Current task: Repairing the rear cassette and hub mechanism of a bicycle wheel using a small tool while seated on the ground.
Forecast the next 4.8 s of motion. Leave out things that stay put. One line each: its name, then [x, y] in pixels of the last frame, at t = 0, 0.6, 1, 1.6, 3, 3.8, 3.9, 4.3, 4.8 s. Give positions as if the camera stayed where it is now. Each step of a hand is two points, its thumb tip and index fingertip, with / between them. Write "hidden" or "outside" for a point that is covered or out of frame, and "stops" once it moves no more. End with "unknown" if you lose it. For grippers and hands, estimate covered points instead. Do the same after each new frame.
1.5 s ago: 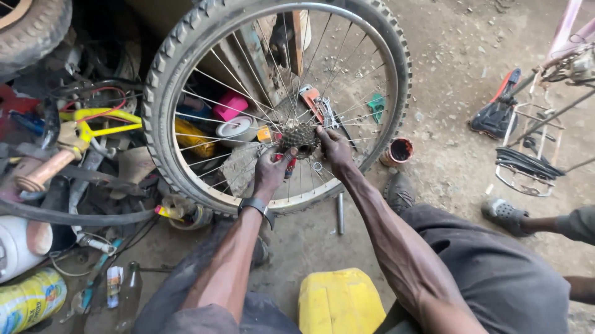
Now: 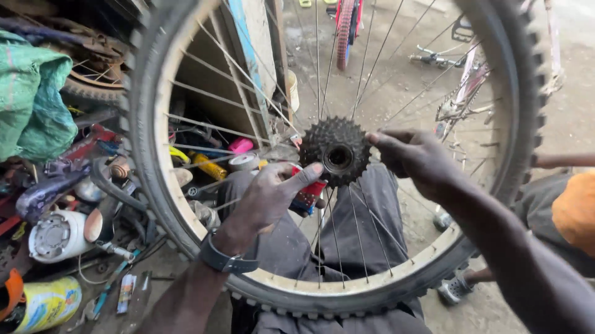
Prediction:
bicycle wheel with cassette: [333, 144] [280, 114] [276, 109] [271, 99] [271, 107] [271, 112] [271, 112] [269, 109] [268, 107]
small red tube: [308, 192] [271, 146] [261, 135] [262, 143] [264, 147] stops
left hand: [323, 165]/[314, 191] [277, 130]/[275, 150] [268, 121]/[266, 140] [267, 131]/[266, 142] [270, 136]/[264, 126] stops
right hand: [371, 134]/[378, 154] [318, 101]/[330, 121] [309, 102]/[306, 103] [294, 124]/[284, 105] [340, 165]/[326, 166] [316, 161]/[306, 157] [313, 158]/[306, 157] [310, 132]/[314, 136] [308, 125]/[305, 127]

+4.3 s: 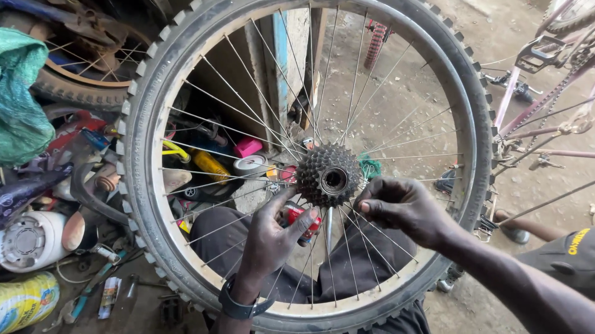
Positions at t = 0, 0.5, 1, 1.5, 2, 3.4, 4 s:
left hand: [313, 212]/[293, 184] [314, 212]/[296, 186] [312, 213]/[294, 184] [312, 210]/[301, 185] [311, 210]/[301, 184] [315, 213]/[298, 183] [317, 219]/[305, 194]
right hand: [363, 208]/[367, 214] [361, 197]/[356, 197] [338, 182]/[332, 180] [339, 191]/[329, 179] [342, 192]/[325, 179] [390, 223]/[364, 216] [378, 269]/[361, 259]

